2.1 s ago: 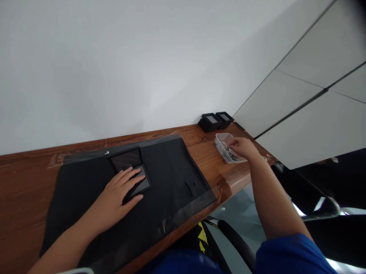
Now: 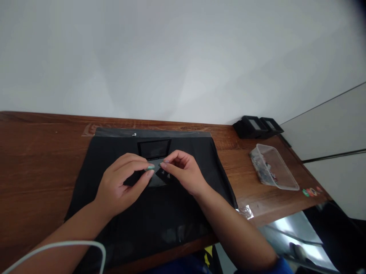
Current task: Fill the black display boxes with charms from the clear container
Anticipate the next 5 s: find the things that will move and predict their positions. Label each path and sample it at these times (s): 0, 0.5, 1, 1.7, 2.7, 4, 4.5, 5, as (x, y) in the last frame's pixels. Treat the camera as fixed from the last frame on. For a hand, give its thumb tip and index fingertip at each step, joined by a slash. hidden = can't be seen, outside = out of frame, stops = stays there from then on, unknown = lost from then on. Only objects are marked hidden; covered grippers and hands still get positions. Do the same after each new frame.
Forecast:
left hand: (149, 167)/(152, 169) (151, 168)/(150, 174) (151, 173)/(147, 178) (153, 172)/(147, 174) (147, 170)/(143, 170) (154, 177)/(154, 179) (153, 173)/(152, 175) (155, 168)/(153, 167)
right hand: (157, 167)/(165, 164) (160, 166)/(163, 167) (161, 162)/(165, 163) (160, 167)/(162, 168) (164, 169)/(163, 168) (159, 170)/(156, 166) stops

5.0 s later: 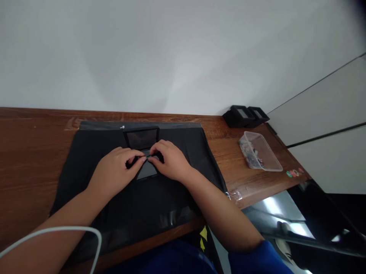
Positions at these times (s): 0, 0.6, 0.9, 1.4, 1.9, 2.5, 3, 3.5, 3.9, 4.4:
left hand: (144, 158)/(144, 158) (144, 158)/(144, 160) (144, 158)/(139, 165) (141, 157)/(141, 155) (146, 161)/(146, 163) (145, 166)/(145, 170) (145, 165)/(145, 169) (139, 157)/(141, 160) (137, 157)/(138, 160) (140, 160)/(143, 165)
right hand: (150, 158)/(149, 156) (152, 159)/(152, 159) (153, 161)/(151, 163) (155, 155)/(148, 156) (152, 160)/(150, 161) (153, 165)/(151, 165) (148, 168)/(150, 143) (139, 163)/(141, 161) (132, 171)/(138, 161) (134, 173)/(143, 166)

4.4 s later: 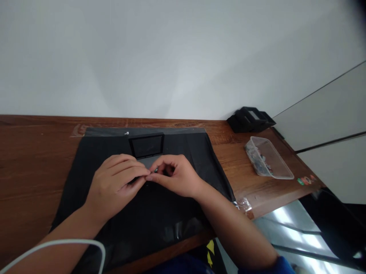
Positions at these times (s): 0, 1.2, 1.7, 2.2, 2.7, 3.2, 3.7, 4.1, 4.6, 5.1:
dark green charm: hidden (152, 177) (150, 174) (148, 168) hidden hidden hidden hidden (149, 168) (149, 168)
left hand: (145, 167)/(148, 173) (144, 174)/(148, 181) (144, 168)/(144, 172) (133, 160)/(130, 168) (141, 167)/(140, 163) (143, 170)/(143, 166) (145, 169)/(147, 165) stops
right hand: (139, 182)/(147, 173) (152, 183)/(145, 176) (149, 185)/(144, 172) (146, 172)/(144, 165) (146, 169)/(145, 161) (148, 173)/(147, 160) (157, 168)/(155, 165) (157, 169)/(148, 162) (153, 171)/(148, 158) (155, 168)/(147, 157)

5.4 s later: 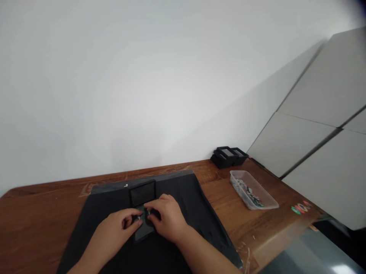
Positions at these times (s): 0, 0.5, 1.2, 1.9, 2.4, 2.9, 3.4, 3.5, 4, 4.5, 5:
left hand: (140, 219)/(141, 215) (141, 219)/(139, 215) (141, 218)/(139, 220) (140, 217)/(135, 220) (140, 216)/(137, 218) (141, 220)/(136, 217) stops
right hand: (150, 219)/(143, 207) (149, 218)/(145, 205) (149, 216)/(145, 204) (151, 214)/(146, 206) (155, 210)/(149, 202) (172, 213)/(169, 205) (170, 210)/(169, 210) (170, 209)/(168, 210) (170, 212)/(169, 212) (170, 213)/(168, 210) (168, 210)/(167, 208)

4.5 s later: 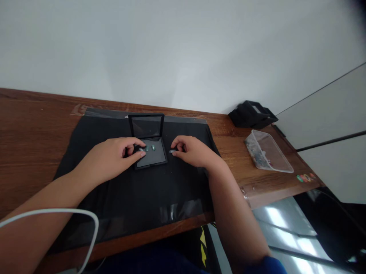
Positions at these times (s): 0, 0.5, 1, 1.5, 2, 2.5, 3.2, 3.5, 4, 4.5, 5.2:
small grey-lilac charm: (172, 151) (171, 148) (166, 143) (160, 145) (159, 144) (159, 145) (156, 146) stops
right hand: (174, 154)/(173, 151) (173, 151)/(172, 149) (169, 143)/(167, 144) (164, 145)/(159, 145) (163, 148)/(159, 148) (164, 146)/(160, 146) (159, 149)/(155, 142) (158, 150)/(156, 145) (157, 152)/(156, 146) (215, 130)/(219, 121) unknown

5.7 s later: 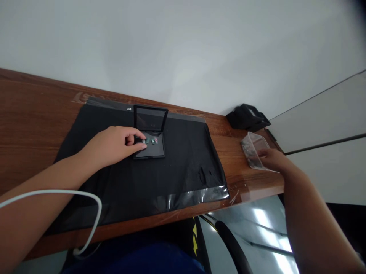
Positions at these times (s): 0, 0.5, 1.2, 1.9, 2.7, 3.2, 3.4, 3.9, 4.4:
pale pink charm with gold tip: hidden hidden (193, 144) (161, 143) (159, 145) (159, 145) (158, 144) (157, 140) (157, 139)
left hand: (145, 144)/(142, 142) (145, 145)/(142, 142) (144, 141)/(138, 142) (158, 145)/(161, 133) (158, 147)/(162, 143) (159, 149)/(162, 143) (157, 147)/(163, 142) (156, 145)/(161, 137) (154, 143)/(159, 135)
right hand: (253, 156)/(256, 158) (257, 153)/(260, 153) (193, 137)/(194, 134) (161, 140)/(164, 131) (158, 142)/(162, 136) (158, 144)/(161, 136) (157, 144)/(162, 135) (156, 137)/(162, 134) (156, 137)/(161, 133)

